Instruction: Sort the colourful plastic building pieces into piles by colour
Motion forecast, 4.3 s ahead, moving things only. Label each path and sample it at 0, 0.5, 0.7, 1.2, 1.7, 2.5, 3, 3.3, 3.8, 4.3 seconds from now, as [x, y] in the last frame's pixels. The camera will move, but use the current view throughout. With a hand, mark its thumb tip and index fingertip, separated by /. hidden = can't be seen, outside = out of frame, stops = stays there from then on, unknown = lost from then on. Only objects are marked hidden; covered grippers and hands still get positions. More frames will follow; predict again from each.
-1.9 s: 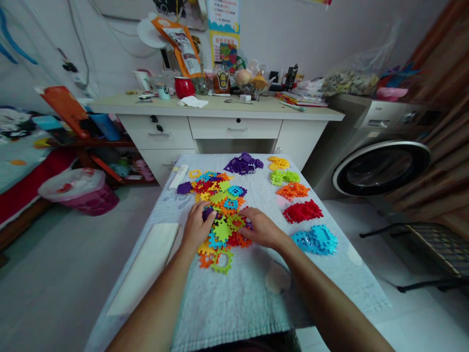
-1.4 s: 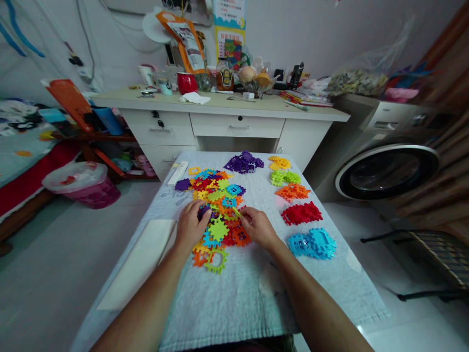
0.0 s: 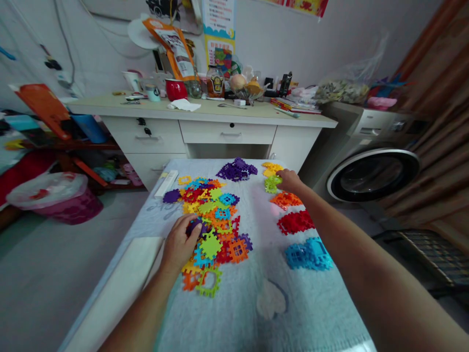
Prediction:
solid green pentagon piece: [211, 245] [211, 245] [211, 245] [211, 245] [210, 247] [241, 205] [284, 178] [283, 181] stops
right hand: [278, 186]/[276, 176] [280, 183]/[277, 174] [267, 189]/[265, 181] [229, 230]/[229, 227] [210, 264]/[205, 238] [237, 214]/[237, 199] [283, 182]/[284, 175] [285, 184]/[283, 177] [288, 184]/[283, 181] [291, 191]/[287, 188]

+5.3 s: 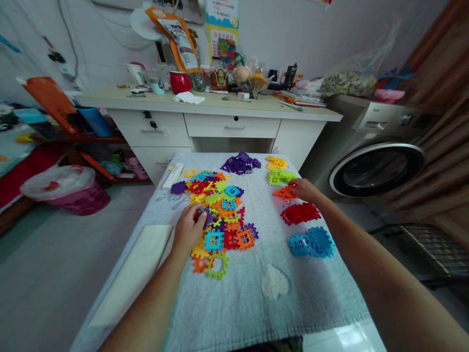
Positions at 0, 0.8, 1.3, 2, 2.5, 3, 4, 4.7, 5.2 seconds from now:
blue window piece: [229, 205] [228, 205] [247, 210] [265, 209] [301, 241] hidden hidden hidden hidden
orange square window piece: [245, 239] [245, 239] [245, 239] [245, 239] [245, 239] [245, 239] [256, 215] [284, 192] hidden
right hand: [291, 189]/[287, 186] [237, 213]/[228, 206] [255, 208]/[249, 203] [267, 217]/[263, 202] [305, 248]/[290, 231] [263, 250]/[255, 225] [254, 216]/[258, 210] [285, 196]/[281, 186] [265, 223]/[259, 210]

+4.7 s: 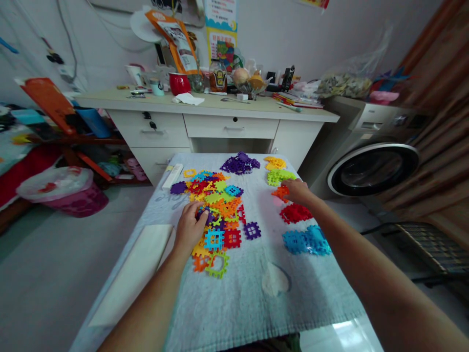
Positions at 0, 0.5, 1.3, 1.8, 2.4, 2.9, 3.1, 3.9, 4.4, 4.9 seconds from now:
purple square window piece: [251, 231] [251, 231] [257, 218] [256, 197] [242, 160] [242, 158] hidden hidden hidden hidden
blue pentagon window piece: [232, 191] [232, 191] [232, 191] [232, 191] [232, 191] [232, 191] [232, 191] [234, 188] [243, 186] [241, 188]
right hand: [284, 195]/[280, 186] [265, 222]/[258, 210] [259, 215]/[255, 211] [256, 205]/[254, 194] [242, 166]/[245, 158] [243, 163]/[241, 157] [246, 167]/[243, 163] [237, 188]/[238, 185] [244, 188]/[243, 185] [246, 193]/[242, 182]

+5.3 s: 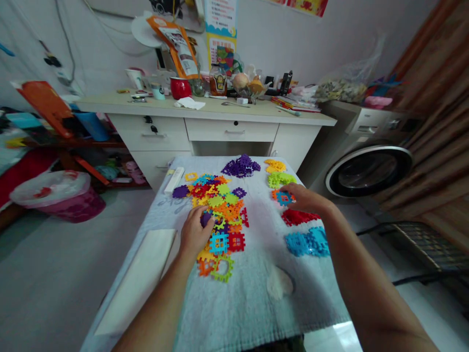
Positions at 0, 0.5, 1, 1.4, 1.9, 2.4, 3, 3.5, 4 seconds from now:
blue pentagon window piece: [284, 198] [320, 232] hidden hidden hidden hidden hidden hidden hidden
small purple cut-out piece: [239, 193] [239, 193] [239, 193] [238, 193] [241, 193] [243, 176] [245, 161] hidden hidden
right hand: [288, 205]/[278, 194] [328, 242]/[310, 226] [283, 237]/[272, 219] [246, 202]/[237, 194] [245, 198]/[239, 191] [243, 184]/[242, 175] [245, 166]/[246, 157] [226, 182]/[223, 177] [226, 192]/[222, 187]

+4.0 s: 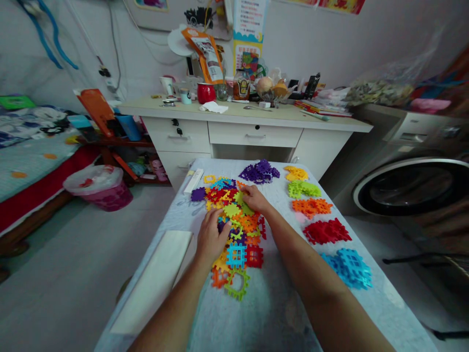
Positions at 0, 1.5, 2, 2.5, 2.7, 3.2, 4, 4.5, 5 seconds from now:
lime green toothed piece: [241, 198] [311, 187] hidden hidden hidden hidden hidden hidden hidden
solid green pentagon piece: [232, 209] [232, 209] [232, 209] [236, 208] [244, 204] [306, 183] [305, 186] hidden hidden
small green square piece: [248, 210] [248, 210] [248, 210] [248, 210] [248, 210] [248, 210] [248, 210] [256, 213] [262, 209]
left hand: [228, 221]/[224, 211] [230, 222]/[227, 212] [230, 222]/[228, 212] [229, 222]/[228, 212] [229, 222]/[227, 212] [235, 228]/[229, 214] [229, 223]/[230, 218] [222, 231]/[230, 212] [221, 224]/[218, 214]
right hand: [244, 198]/[239, 192] [314, 183]/[316, 183] [293, 183]/[289, 181] [231, 214]/[235, 203] [242, 211]/[242, 199] [306, 188]/[305, 180] [311, 183]/[310, 179] [259, 219]/[253, 209] [264, 208]/[258, 208]

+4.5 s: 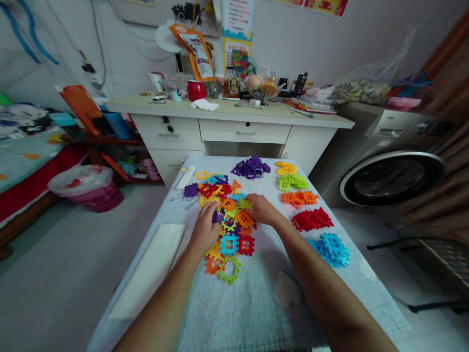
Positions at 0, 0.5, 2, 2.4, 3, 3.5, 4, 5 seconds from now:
small green square piece: [245, 204] [251, 200] [302, 180] [293, 175] [298, 177] hidden hidden hidden
orange toothed piece: hidden hidden [238, 202] [238, 202] [238, 202] [238, 202] [238, 203] [287, 190]
left hand: [214, 223]/[221, 205] [214, 217]/[211, 207] [223, 219]/[221, 210] stops
right hand: [250, 210]/[244, 202] [254, 201]/[249, 201] [306, 184]/[307, 180] [295, 178]/[294, 173] unknown

